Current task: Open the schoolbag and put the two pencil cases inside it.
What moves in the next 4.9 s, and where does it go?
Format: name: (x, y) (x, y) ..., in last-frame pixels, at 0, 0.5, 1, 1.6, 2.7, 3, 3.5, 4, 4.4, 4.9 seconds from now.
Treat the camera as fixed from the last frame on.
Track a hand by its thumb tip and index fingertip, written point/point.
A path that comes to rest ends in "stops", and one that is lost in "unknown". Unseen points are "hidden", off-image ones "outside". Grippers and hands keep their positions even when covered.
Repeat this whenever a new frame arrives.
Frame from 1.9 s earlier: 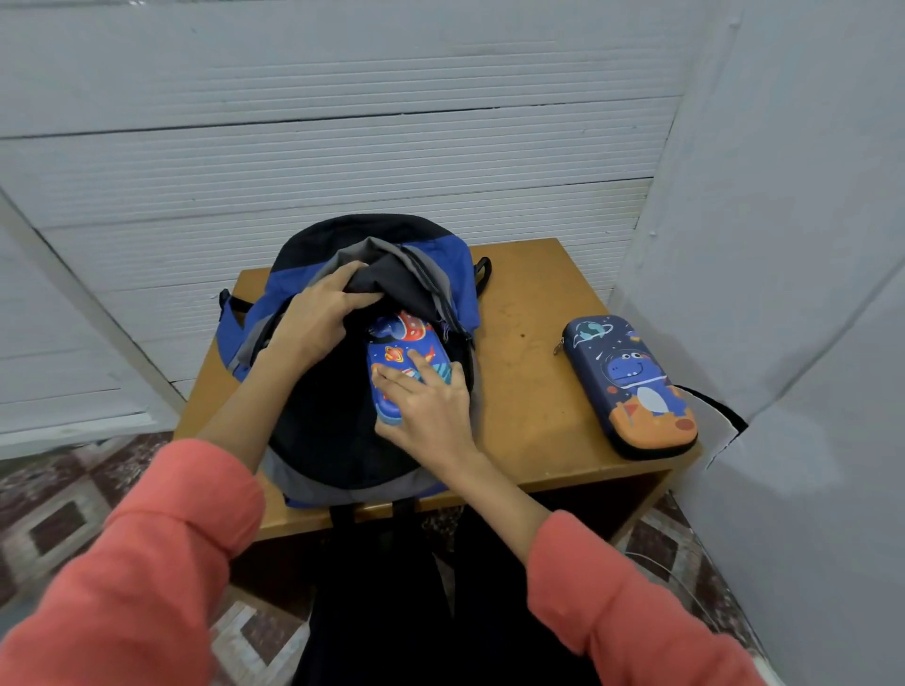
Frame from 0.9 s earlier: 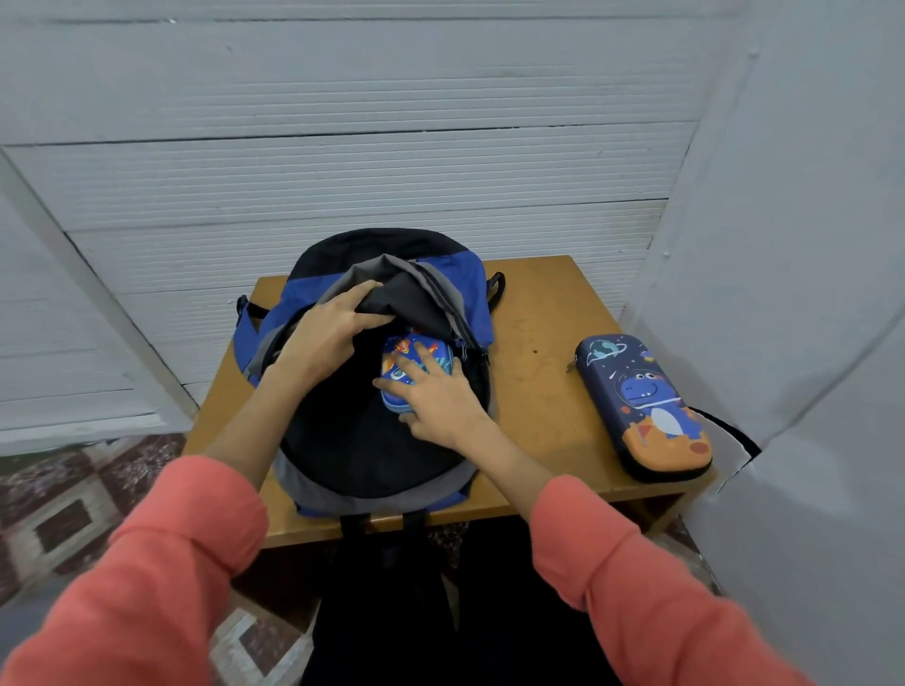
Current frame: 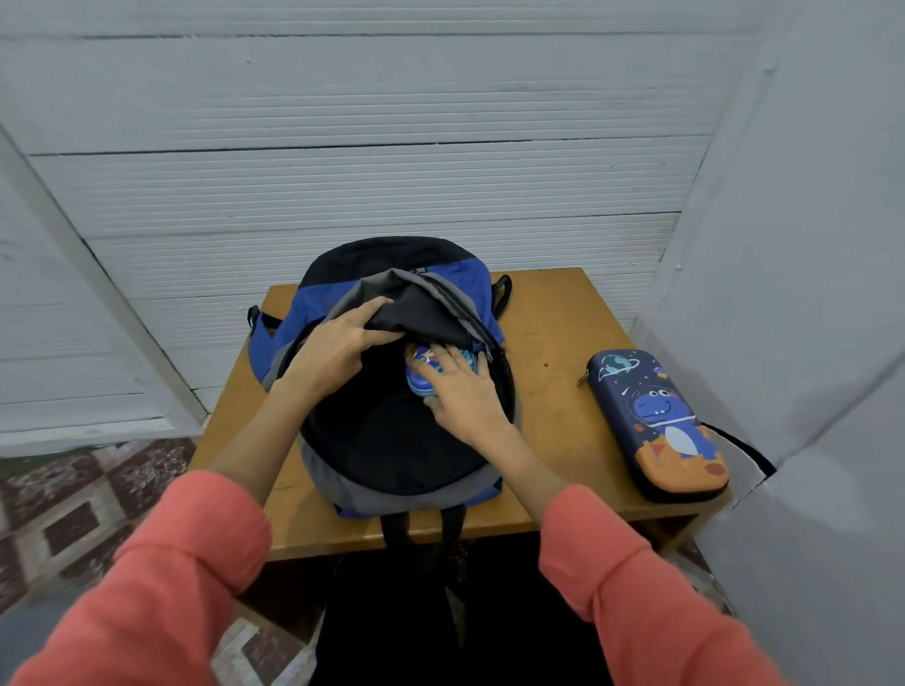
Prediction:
navy and orange dinosaur pencil case: (658, 421) (653, 418) (650, 416) (606, 412) (378, 395) (373, 395) (370, 393) (373, 368) hidden hidden
left hand: (344, 355)/(398, 342) (344, 362)/(400, 351) (350, 364)/(402, 352) (345, 363)/(401, 349) (352, 343)/(408, 334) (357, 344)/(407, 334) (355, 342)/(408, 333) (385, 373)/(403, 357) (385, 370)/(405, 358) (394, 361)/(406, 351)
right hand: (431, 395)/(412, 355) (595, 433)/(617, 372) (623, 470)/(640, 389) (582, 470)/(593, 399) (350, 458)/(354, 387) (340, 453)/(352, 382) (382, 461)/(382, 462) (365, 425)/(361, 390) (363, 425)/(360, 384) (419, 412)/(418, 399)

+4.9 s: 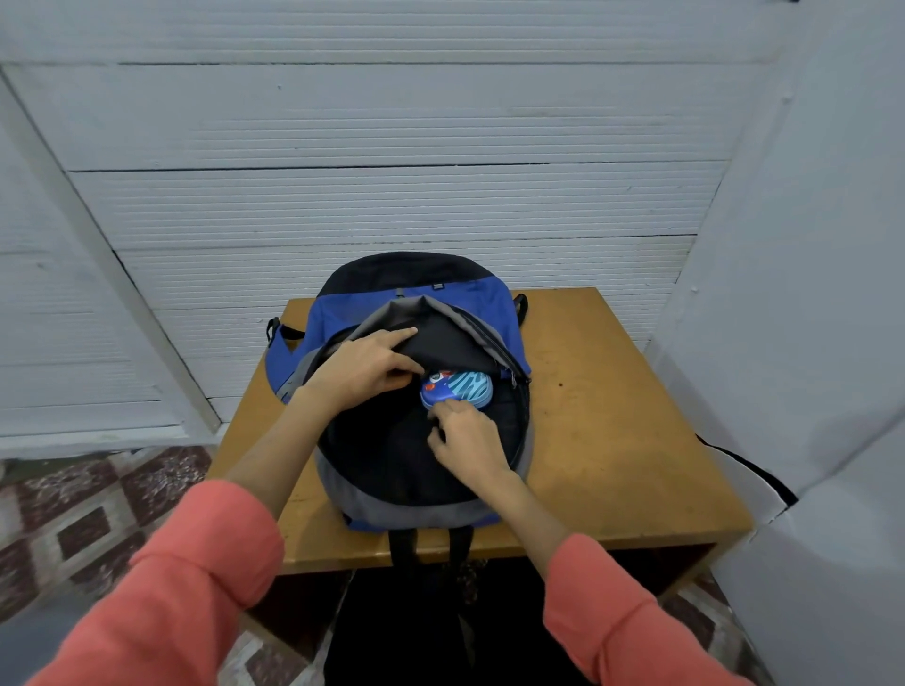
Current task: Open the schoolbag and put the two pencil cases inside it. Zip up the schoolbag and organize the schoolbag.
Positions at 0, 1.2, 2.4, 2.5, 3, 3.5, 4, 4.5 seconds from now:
bright blue cartoon pencil case: (457, 386) (446, 367) hidden hidden hidden hidden hidden hidden
left hand: (410, 377)/(422, 367) (400, 372)/(414, 354) (391, 357)/(412, 350) (390, 358)/(412, 352) (395, 360)/(402, 349) (362, 353)/(364, 339) (339, 486)/(356, 467) (381, 499)/(370, 475)
right hand: (434, 428)/(433, 416) (411, 432)/(397, 393) (417, 416)/(431, 367) (416, 417)/(432, 367) (422, 427)/(433, 395) (428, 433)/(438, 399) (439, 440)/(446, 418) (500, 468)/(493, 470)

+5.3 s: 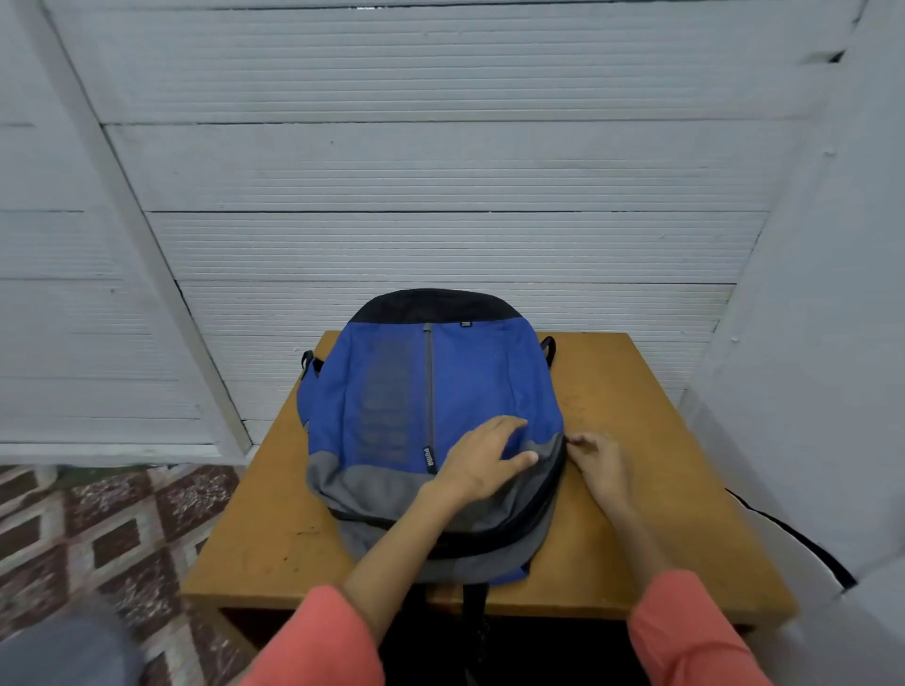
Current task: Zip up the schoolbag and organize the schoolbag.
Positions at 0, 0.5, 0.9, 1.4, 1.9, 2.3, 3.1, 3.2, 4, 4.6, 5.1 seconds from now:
left hand: (536, 449)/(523, 417) (542, 444)/(543, 425) (542, 445)/(544, 426) (544, 446)/(547, 425) (552, 452)/(547, 422) (568, 475)/(530, 471) (558, 474)/(541, 483) (558, 471)/(542, 482) (492, 562)/(478, 565) (406, 472)/(413, 468) (316, 463)/(315, 449)
right hand: (566, 446)/(564, 442) (566, 458)/(566, 453) (565, 476)/(566, 472) (563, 513)/(568, 522) (564, 514)/(565, 511) (566, 510)/(566, 507) (484, 588)/(493, 600) (484, 591)/(491, 599) (481, 591)/(486, 602) (475, 558)/(480, 588) (351, 425)/(364, 424)

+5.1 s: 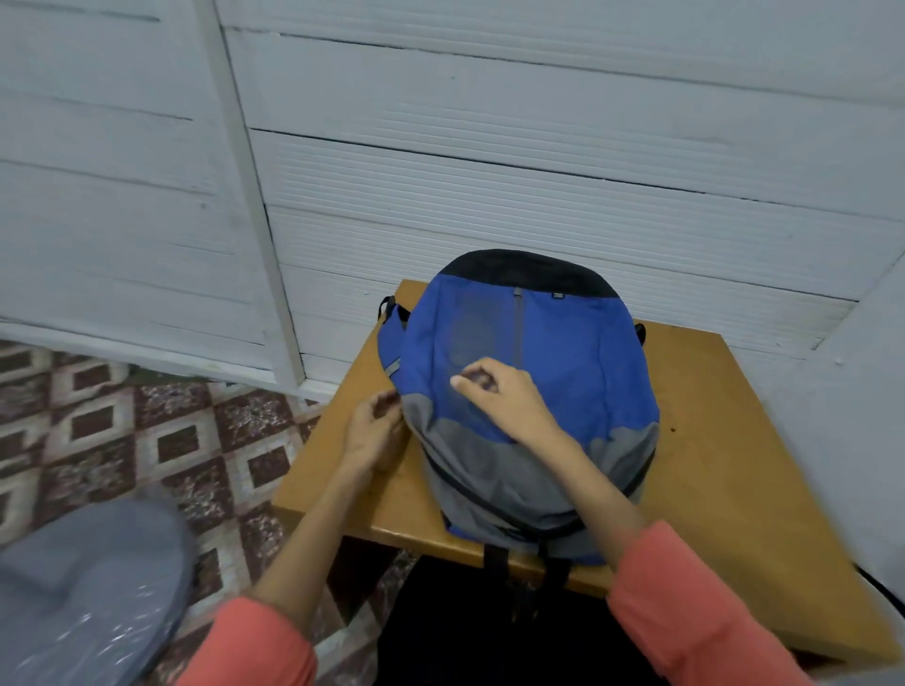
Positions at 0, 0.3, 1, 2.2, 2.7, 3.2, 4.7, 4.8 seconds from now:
left hand: (401, 407)/(399, 394) (429, 401)/(421, 383) (433, 385)/(435, 381) (411, 475)/(413, 480) (429, 486)/(432, 483) (470, 541)/(467, 542) (533, 581)/(525, 588) (534, 581)/(525, 588)
right hand: (454, 377)/(462, 379) (399, 368)/(447, 363) (436, 378)/(455, 378) (433, 366)/(457, 386) (429, 450)/(473, 454) (444, 447)/(478, 450) (469, 487)/(496, 489) (469, 488)/(496, 489)

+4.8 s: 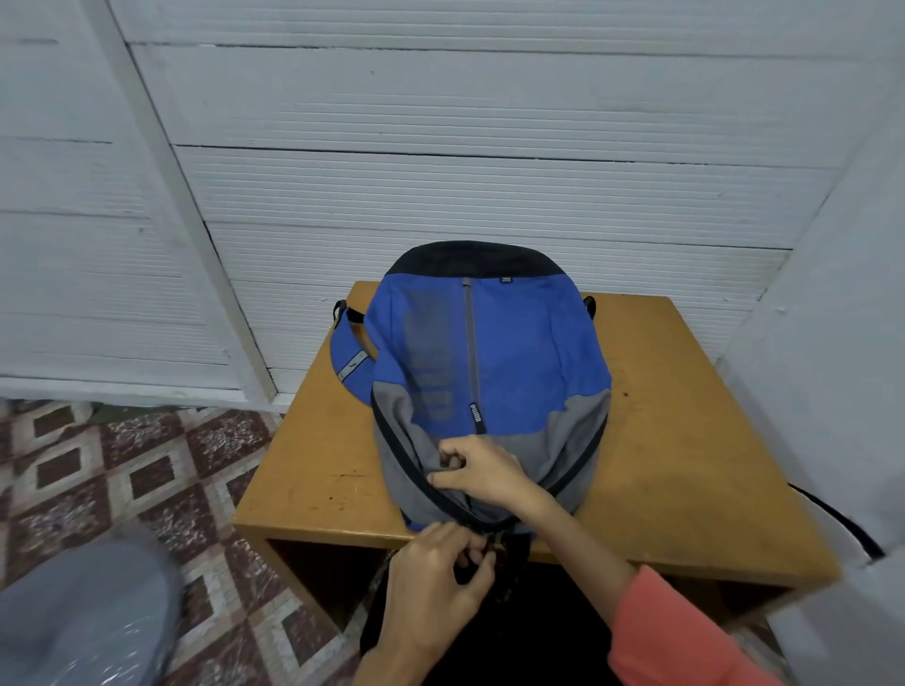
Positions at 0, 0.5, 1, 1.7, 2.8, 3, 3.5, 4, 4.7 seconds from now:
blue, gray and black backpack: (485, 385) (486, 386) (484, 387) (483, 388) (490, 386) (486, 388) (495, 382) (489, 388) (491, 367)
left hand: (491, 558)/(484, 566) (485, 559)/(484, 552) (351, 436)/(343, 419) (419, 391)/(381, 383) (401, 357)/(405, 353) (409, 326)/(404, 330) (443, 323)/(443, 331) (426, 341)/(405, 335) (454, 320)/(426, 316)
right hand: (427, 478)/(454, 475) (426, 476)/(460, 477) (493, 410)/(497, 389) (557, 399)/(595, 362) (567, 411)/(605, 368) (572, 412)/(602, 369) (571, 407)/(596, 365) (572, 389)/(597, 368) (552, 333)/(551, 337)

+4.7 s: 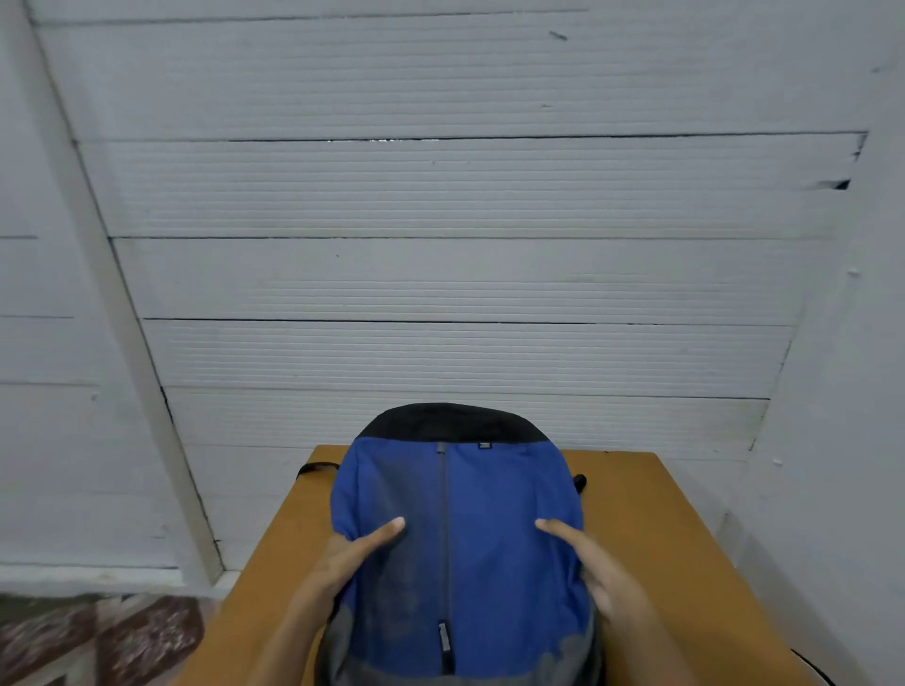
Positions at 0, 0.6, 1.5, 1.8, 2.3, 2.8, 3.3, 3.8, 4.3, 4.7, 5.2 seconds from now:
blue, gray and black backpack: (455, 577) (454, 575) (492, 575) (489, 576) (487, 578) (488, 602) (491, 622) (489, 603) (489, 583) stops
left hand: (409, 517)/(382, 504) (401, 530)/(379, 528) (434, 509)/(412, 506) (404, 534)/(414, 542) (402, 637)/(383, 613) (395, 672)/(373, 635) outside/(449, 570) outside/(463, 596) (492, 667)/(461, 573) (485, 667)/(459, 578) outside
right hand: (526, 526)/(527, 524) (522, 524)/(532, 525) (560, 515)/(571, 517) (568, 549)/(579, 527) (589, 621)/(617, 563) (600, 663)/(623, 592) outside/(543, 589) outside/(515, 610) (497, 674)/(511, 586) (507, 682)/(514, 590) outside

